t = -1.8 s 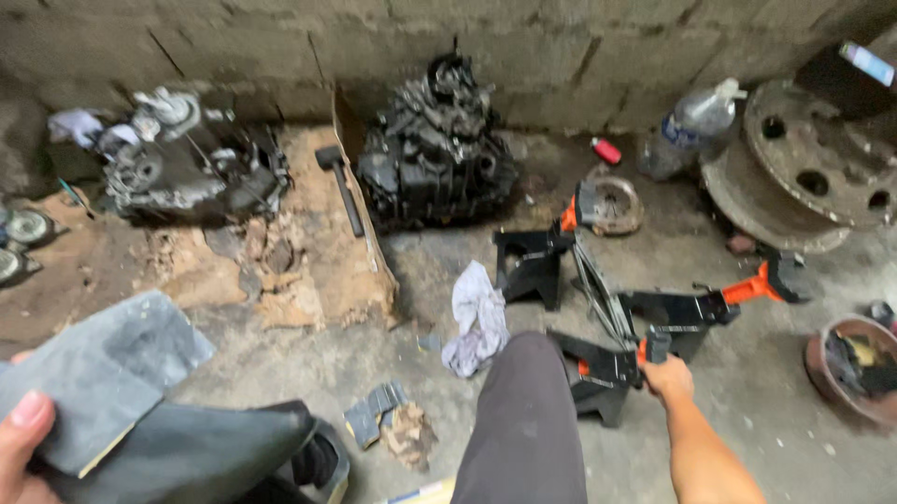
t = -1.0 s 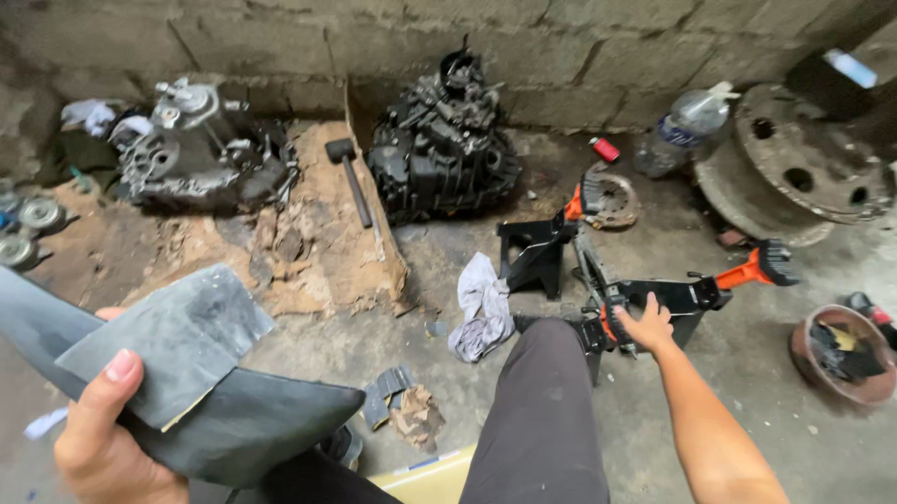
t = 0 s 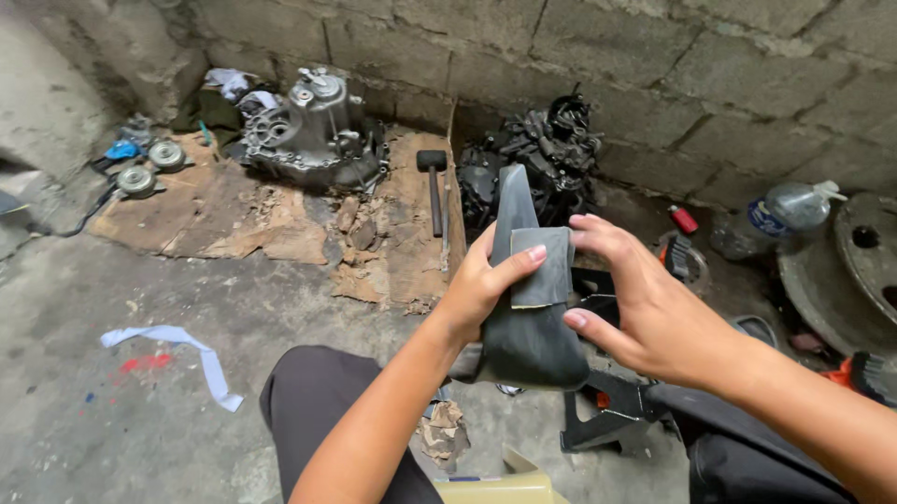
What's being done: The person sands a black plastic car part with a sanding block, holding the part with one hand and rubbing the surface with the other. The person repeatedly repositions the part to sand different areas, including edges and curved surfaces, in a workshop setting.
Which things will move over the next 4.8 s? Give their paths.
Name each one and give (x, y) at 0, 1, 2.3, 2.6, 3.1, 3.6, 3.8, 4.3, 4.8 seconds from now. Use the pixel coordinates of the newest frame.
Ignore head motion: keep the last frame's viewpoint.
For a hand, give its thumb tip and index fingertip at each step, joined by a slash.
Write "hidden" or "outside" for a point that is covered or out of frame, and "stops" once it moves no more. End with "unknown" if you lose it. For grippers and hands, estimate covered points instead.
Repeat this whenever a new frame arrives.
black plastic car part: (530, 325) (498, 369) (493, 362) (505, 375) (495, 365) (504, 363) (510, 364) (479, 338) (499, 341)
gray folded sandpaper: (541, 269) (500, 310) (520, 317) (517, 293) (516, 281) (521, 296) (514, 285) (488, 289) (509, 270)
left hand: (538, 254)/(540, 228) (469, 279)/(507, 283) (473, 277)/(514, 287) (484, 284)/(521, 282) (477, 276)/(515, 282) (507, 295)/(520, 284) (500, 293)/(516, 283) (434, 285)/(466, 266) (451, 285)/(490, 285)
right hand: (570, 319)/(579, 238) (505, 347)/(486, 293) (530, 345)/(506, 311) (517, 331)/(508, 280) (517, 325)/(504, 261) (526, 307)/(518, 245) (512, 299)/(511, 237) (477, 307)/(486, 246) (488, 291)/(505, 221)

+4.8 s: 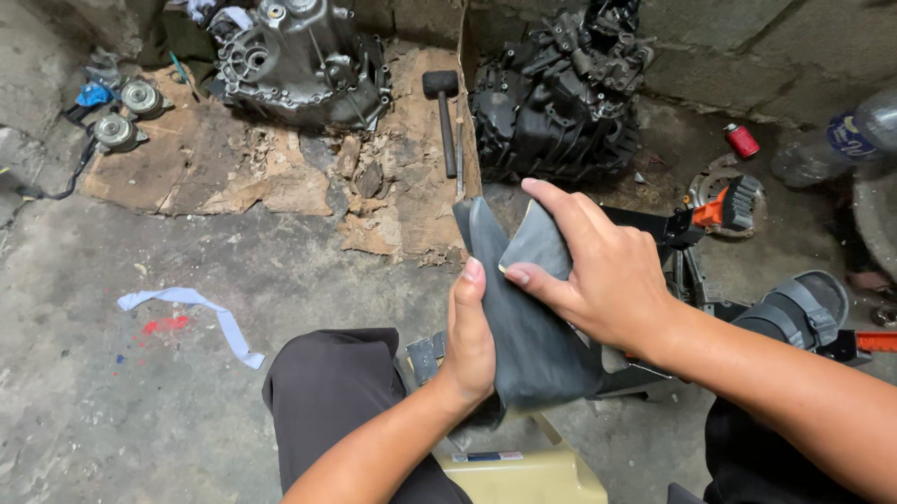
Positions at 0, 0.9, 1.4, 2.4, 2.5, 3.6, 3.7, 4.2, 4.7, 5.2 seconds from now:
black plastic car part: (524, 329) (538, 339) (529, 330) (528, 327) (538, 331) (493, 245) (479, 250) (375, 248) (426, 208) (435, 219)
gray folded sandpaper: (537, 246) (547, 244) (535, 252) (538, 259) (545, 242) (499, 135) (487, 149) (495, 227) (445, 190) (457, 180)
left hand: (463, 263)/(512, 257) (485, 264)/(540, 259) (471, 243)/(532, 238) (472, 234)/(528, 233) (490, 235)/(548, 242) (433, 160)/(499, 150) (417, 157)/(482, 163) (331, 198)/(357, 206) (393, 158)/(424, 162) (401, 164)/(429, 173)
right hand: (510, 275)/(532, 181) (523, 271)/(551, 180) (510, 281)/(541, 184) (509, 281)/(532, 214) (515, 265)/(539, 207) (461, 168)/(515, 83) (456, 187)/(503, 100) (489, 190)/(475, 183) (426, 182)/(453, 159) (433, 182)/(466, 155)

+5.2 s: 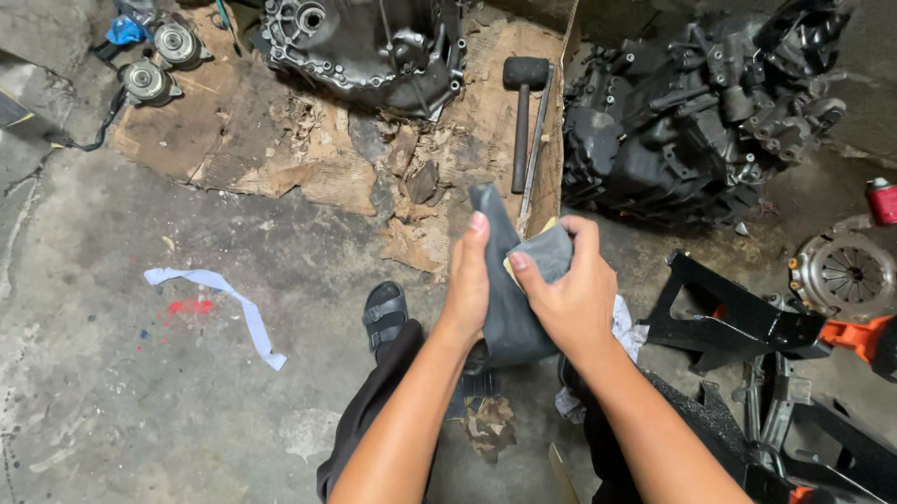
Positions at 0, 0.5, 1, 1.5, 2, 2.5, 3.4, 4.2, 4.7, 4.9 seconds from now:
black plastic car part: (505, 294) (526, 305) (525, 308) (510, 303) (525, 300) (517, 295) (500, 276) (499, 271) (493, 279) (525, 311)
gray folded sandpaper: (544, 255) (559, 244) (557, 242) (544, 242) (562, 229) (548, 255) (543, 270) (541, 272) (545, 267) (565, 254)
left hand: (476, 218)/(507, 229) (501, 222)/(533, 236) (497, 217)/(529, 227) (482, 215)/(518, 220) (497, 220)/(532, 229) (488, 209)/(521, 220) (474, 209)/(506, 227) (475, 214)/(503, 229) (467, 217)/(494, 233) (505, 237)/(532, 253)
right hand: (513, 254)/(562, 223) (520, 246)/(577, 220) (519, 245)/(579, 218) (515, 242)/(557, 217) (528, 234)/(570, 221) (516, 261)/(570, 239) (510, 274)/(560, 251) (510, 277)/(563, 253) (515, 270)/(561, 253) (534, 256)/(571, 244)

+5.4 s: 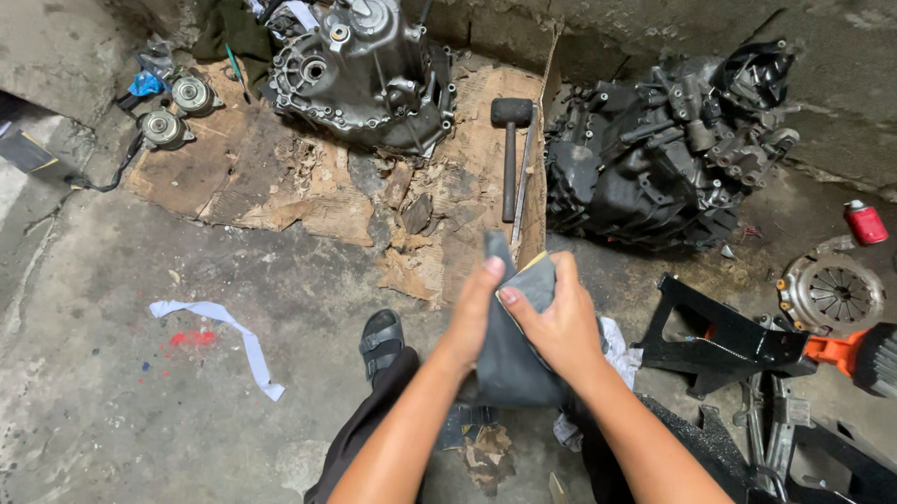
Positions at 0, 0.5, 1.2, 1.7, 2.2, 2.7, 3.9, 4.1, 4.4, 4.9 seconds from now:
black plastic car part: (509, 339) (505, 324) (499, 313) (493, 311) (499, 307) (493, 305) (501, 319) (484, 307) (499, 319) (501, 316)
gray folded sandpaper: (531, 283) (532, 281) (524, 280) (522, 280) (563, 272) (584, 262) (526, 281) (520, 285) (531, 283) (530, 287)
left hand: (489, 258)/(516, 269) (470, 252)/(495, 267) (465, 245)/(493, 264) (461, 242)/(491, 252) (453, 241)/(493, 241) (440, 238)/(481, 241) (476, 250)/(498, 272) (450, 241)/(482, 252) (468, 246)/(494, 264) (465, 242)/(496, 255)
right hand: (503, 290)/(540, 271) (501, 288)/(546, 269) (513, 282)/(539, 252) (503, 298)/(527, 275) (596, 240)/(547, 234) (583, 248)/(560, 229) (500, 280)/(532, 235) (494, 287)/(530, 247) (502, 278)/(541, 244) (502, 288)/(548, 253)

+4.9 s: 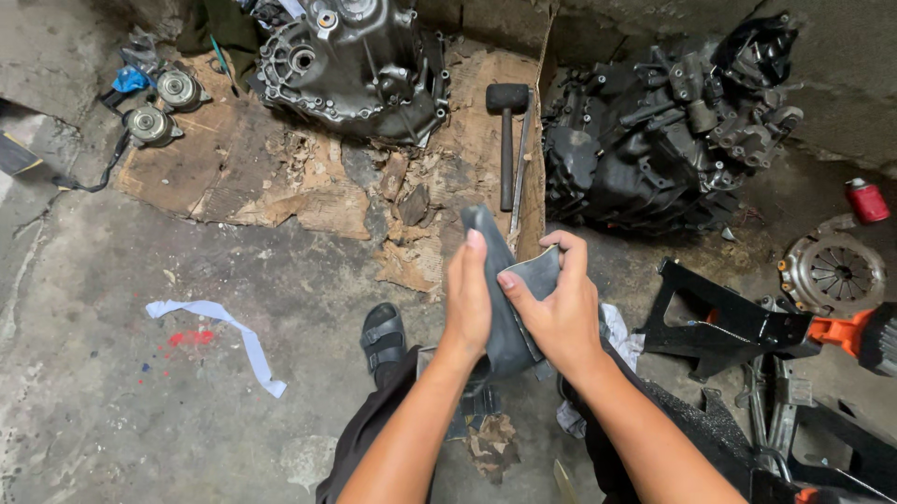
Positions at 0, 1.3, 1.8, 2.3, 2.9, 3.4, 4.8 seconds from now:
black plastic car part: (502, 305) (522, 324) (523, 326) (519, 324) (523, 328) (516, 315) (483, 291)
gray folded sandpaper: (531, 276) (547, 274) (552, 272) (550, 275) (545, 277) (537, 278) (524, 290)
left hand: (463, 232)/(495, 244) (488, 248)/(519, 264) (488, 248)/(522, 256) (478, 251)/(514, 256) (487, 249)/(518, 263) (477, 243)/(503, 237) (434, 221)/(482, 222)
right hand: (502, 277)/(548, 240) (515, 272)/(567, 239) (520, 270)/(574, 241) (520, 270)/(571, 244) (515, 272)/(565, 244) (507, 274)/(560, 242) (490, 291)/(543, 257)

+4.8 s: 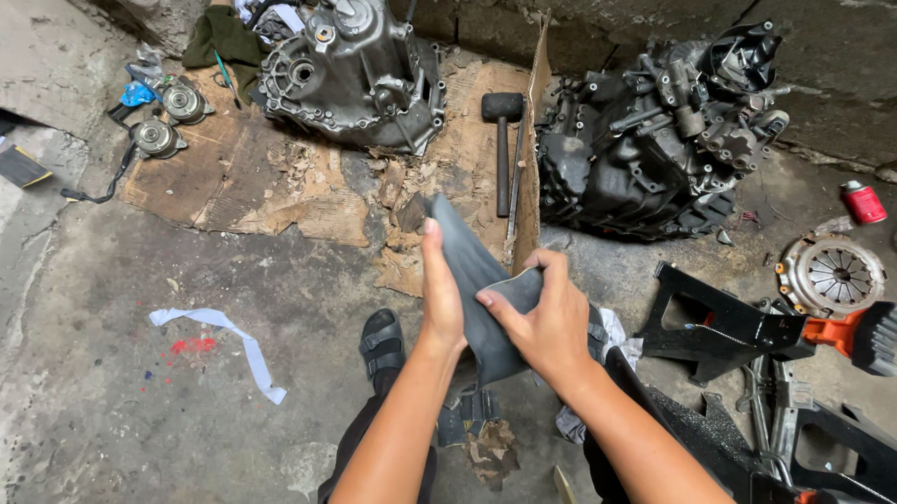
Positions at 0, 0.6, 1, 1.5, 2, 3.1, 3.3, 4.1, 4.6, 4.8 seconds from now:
black plastic car part: (476, 294) (507, 319) (490, 307) (536, 348) (515, 330) (455, 288) (490, 315) (487, 314) (507, 324) (478, 305)
gray folded sandpaper: (516, 293) (540, 289) (528, 294) (574, 262) (537, 279) (498, 301) (518, 287) (527, 287) (538, 276) (527, 290)
left hand: (428, 226)/(475, 227) (471, 251)/(507, 245) (451, 242)/(487, 237) (516, 271)/(553, 270) (475, 252)/(516, 259) (398, 241)/(443, 228) (443, 251)/(488, 245) (438, 247)/(487, 247) (472, 254)/(517, 263) (426, 244)/(476, 251)
right hand: (482, 293)/(534, 260) (508, 282)/(565, 256) (499, 289)/(552, 260) (543, 250)/(591, 232) (507, 273)/(562, 247) (464, 303)/(516, 267) (485, 285)/(540, 252) (501, 279)/(543, 253) (507, 267)/(551, 245) (498, 285)/(541, 257)

